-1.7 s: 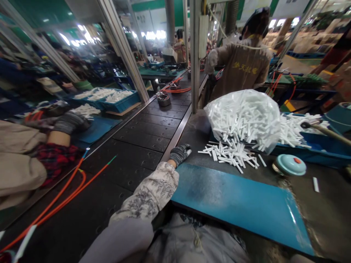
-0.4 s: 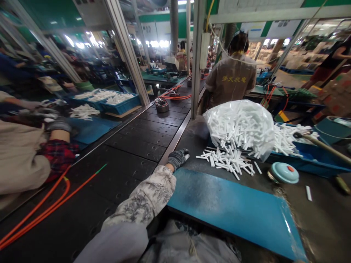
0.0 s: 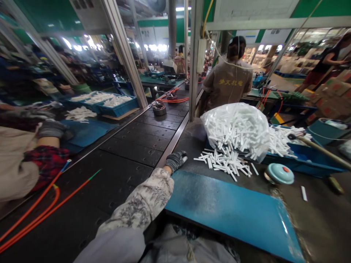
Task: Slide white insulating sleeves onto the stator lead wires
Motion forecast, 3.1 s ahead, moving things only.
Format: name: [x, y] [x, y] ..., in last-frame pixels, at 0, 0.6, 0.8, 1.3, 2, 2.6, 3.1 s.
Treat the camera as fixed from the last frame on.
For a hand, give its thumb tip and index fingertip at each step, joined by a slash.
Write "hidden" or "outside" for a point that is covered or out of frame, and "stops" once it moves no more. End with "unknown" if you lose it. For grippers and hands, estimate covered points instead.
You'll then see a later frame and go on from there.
white insulating sleeve: hidden hidden [241, 191] [232, 195] stops

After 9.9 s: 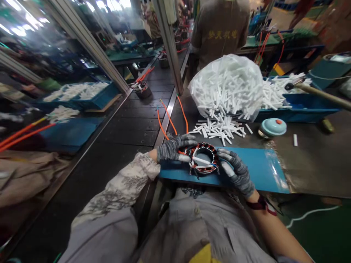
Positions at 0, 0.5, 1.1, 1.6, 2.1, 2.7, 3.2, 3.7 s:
stator with orange lead wires: [203, 159] [202, 161] [204, 165] [204, 164] [206, 163] [208, 161] [203, 151] [205, 148]
left hand: [190, 160]/[198, 144] [190, 150]/[193, 146] [202, 158]/[205, 151] [203, 158]/[205, 157] [208, 155]/[204, 156] [217, 160]/[211, 159] [210, 153]/[211, 140] [201, 150]/[205, 145]
right hand: [223, 163]/[218, 154] [220, 160]/[213, 152] [211, 160]/[206, 154] [213, 161]/[207, 160] [208, 157]/[206, 155] [219, 156]/[217, 154] [222, 148]/[220, 144] [237, 152]/[236, 149]

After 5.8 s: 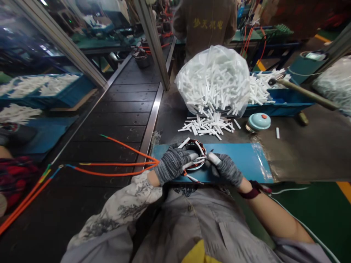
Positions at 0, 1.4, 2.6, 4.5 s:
stator with orange lead wires: [192, 156] [189, 155] [188, 152] [185, 153]
white insulating sleeve: [184, 143] [177, 149] [176, 146] hidden
white insulating sleeve: [201, 159] [208, 143] [201, 139] [199, 139]
white insulating sleeve: hidden hidden [230, 142] [206, 169]
left hand: [191, 161]/[197, 157] [195, 167]/[197, 150] [197, 162]/[192, 146] [187, 169]/[196, 147]
right hand: [210, 154]/[208, 166] [225, 130]/[216, 131] [233, 144]/[230, 143] [224, 156]/[217, 153]

